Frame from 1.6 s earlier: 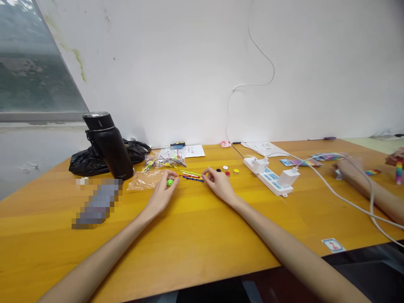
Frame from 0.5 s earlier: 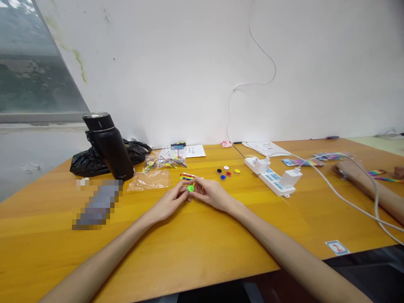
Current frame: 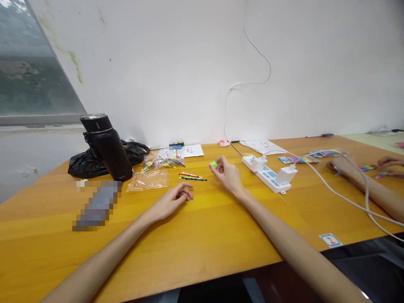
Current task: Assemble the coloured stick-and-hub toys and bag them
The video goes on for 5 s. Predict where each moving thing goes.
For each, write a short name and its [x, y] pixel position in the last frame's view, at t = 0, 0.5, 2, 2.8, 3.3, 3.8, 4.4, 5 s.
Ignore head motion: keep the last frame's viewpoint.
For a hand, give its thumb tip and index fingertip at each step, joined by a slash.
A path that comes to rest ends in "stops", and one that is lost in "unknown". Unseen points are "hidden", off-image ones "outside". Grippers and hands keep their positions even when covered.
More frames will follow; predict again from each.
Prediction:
green round hub: [214, 164] [235, 162] hidden [228, 163] stops
left hand: [189, 194]/[194, 190] [189, 195]/[194, 194] [190, 195]/[195, 195] [190, 196]/[197, 197] [191, 197]/[196, 197] [191, 197]/[196, 197] [192, 200]/[199, 202] [193, 203]/[200, 204]
right hand: [211, 165]/[216, 164] [235, 164]/[235, 160] [220, 166]/[216, 167] [202, 191]/[200, 196] unknown

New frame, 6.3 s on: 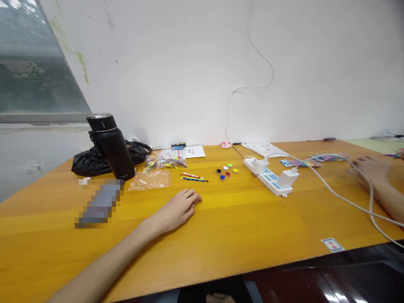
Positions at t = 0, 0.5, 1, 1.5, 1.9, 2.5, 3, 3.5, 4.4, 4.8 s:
blue round hub: [222, 178] [222, 178] [222, 178] [222, 178] [214, 183] [203, 191] [193, 198] [187, 186] stops
left hand: [194, 204]/[201, 206] [194, 205]/[201, 206] [195, 204]/[201, 206] [194, 204]/[201, 205] [195, 203]/[201, 205] [193, 202]/[200, 194] [197, 201]/[200, 200] [193, 189]/[191, 185] stops
right hand: [353, 165]/[352, 176] [345, 161]/[341, 175] [331, 164]/[329, 175] [230, 262]/[223, 266] [221, 179]/[217, 177] [209, 184]/[206, 186] [199, 181]/[199, 183] [193, 187]/[191, 183] [193, 189]/[193, 189] [192, 189]/[193, 185]

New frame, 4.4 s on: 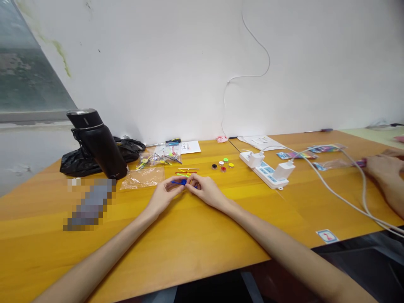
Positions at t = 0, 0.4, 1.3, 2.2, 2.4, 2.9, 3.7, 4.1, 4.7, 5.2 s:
blue round hub: [183, 182] [182, 182] [180, 178] [159, 188] [159, 191] [154, 193] [151, 198] stops
blue stick: [182, 182] [181, 182] [180, 178] [165, 185] [164, 189] [157, 191] [144, 204] stops
black round hub: [215, 166] [215, 166] [215, 166] [215, 166] [215, 166] [215, 166] [206, 172] [201, 176] [184, 186] [182, 184]
left hand: [187, 186]/[187, 179] [186, 185]/[186, 179] [182, 181]/[181, 176] [168, 188]/[165, 190] [165, 191]/[163, 193] [155, 194]/[153, 194] [182, 192]/[185, 193] [185, 194]/[188, 191] [187, 189]/[186, 185] [185, 187]/[184, 182]
right hand: [187, 186]/[188, 186] [186, 186]/[187, 182] [189, 183]/[189, 186] [187, 189]/[188, 195] [187, 189]/[189, 195] [187, 190]/[188, 196] [209, 171]/[203, 172] [204, 175]/[201, 175] [189, 183]/[187, 185] [200, 178]/[198, 179]

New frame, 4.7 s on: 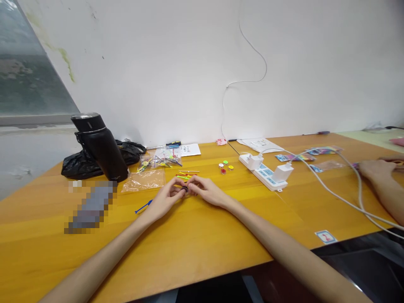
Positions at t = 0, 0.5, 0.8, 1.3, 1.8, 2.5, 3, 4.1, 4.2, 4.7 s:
black round hub: [185, 189] [183, 186] [184, 187] [185, 186] [186, 188] [186, 186] [186, 187] [187, 191] [188, 191] [178, 182]
black stick: [191, 181] [191, 181] [193, 182] [193, 187] [190, 188] [187, 179] [183, 183] [187, 190] [188, 190] [178, 183]
left hand: [188, 191]/[187, 188] [185, 189]/[184, 184] [186, 189]/[185, 185] [186, 189]/[185, 185] [185, 187]/[186, 184] [184, 184]/[185, 183] [188, 189]/[185, 187] [189, 189]/[192, 184] [189, 189]/[193, 185] [180, 179]/[182, 180]
right hand: [190, 186]/[188, 188] [200, 180]/[199, 181] [200, 180]/[199, 182] [200, 185]/[202, 187] [192, 188]/[192, 188] [191, 184]/[191, 184] [190, 186]/[186, 185] [185, 191]/[184, 191] [185, 191]/[185, 191] [183, 195]/[179, 183]

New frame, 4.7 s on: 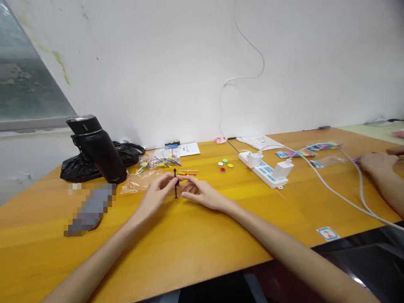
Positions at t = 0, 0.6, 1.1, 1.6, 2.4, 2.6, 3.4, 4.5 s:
black round hub: [175, 183] [149, 191] [147, 195] [146, 199] stops
black stick: [175, 183] [152, 189] [148, 194] [142, 200] stops
red round hub: [223, 170] [223, 170] [223, 170] [211, 179] [189, 194] [189, 194] [188, 192] [184, 187]
red stick: [187, 174] [187, 174] [187, 174] [187, 174] [187, 174] [187, 174] [197, 176] [180, 184]
left hand: [178, 179]/[180, 180] [157, 191]/[154, 193] [163, 180]/[160, 184] [187, 196]/[184, 200] [192, 199]/[190, 196] [192, 199]/[190, 196] [190, 197]/[189, 192] [186, 187]/[187, 184]
right hand: [182, 195]/[178, 183] [184, 193]/[180, 193] [186, 191]/[182, 192] [215, 174]/[212, 175] [198, 177]/[196, 177] [200, 176]/[198, 176] [202, 178]/[202, 179] [186, 187]/[184, 188]

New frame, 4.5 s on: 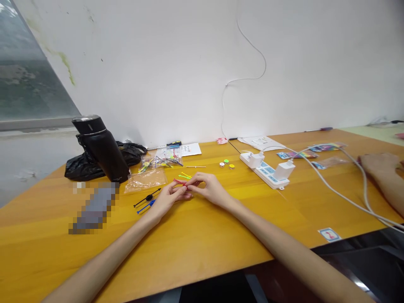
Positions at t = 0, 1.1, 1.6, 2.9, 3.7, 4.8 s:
green round hub: [226, 161] [226, 161] [226, 161] [226, 161] hidden [178, 186]
red round hub: [186, 187] [178, 176] [184, 181] [148, 187] [147, 190] [147, 190]
red stick: [182, 183] [178, 177] [184, 180] [151, 186] [145, 190] [145, 190]
left hand: [188, 186]/[189, 184] [180, 178]/[182, 175] [185, 183]/[186, 179] [155, 187]/[150, 189] [189, 201]/[179, 207] [178, 185]/[183, 183]
right hand: [188, 187]/[186, 187] [187, 186]/[185, 186] [193, 176]/[193, 180] [189, 184]/[188, 188] [222, 163]/[220, 159] [185, 199]/[174, 190]

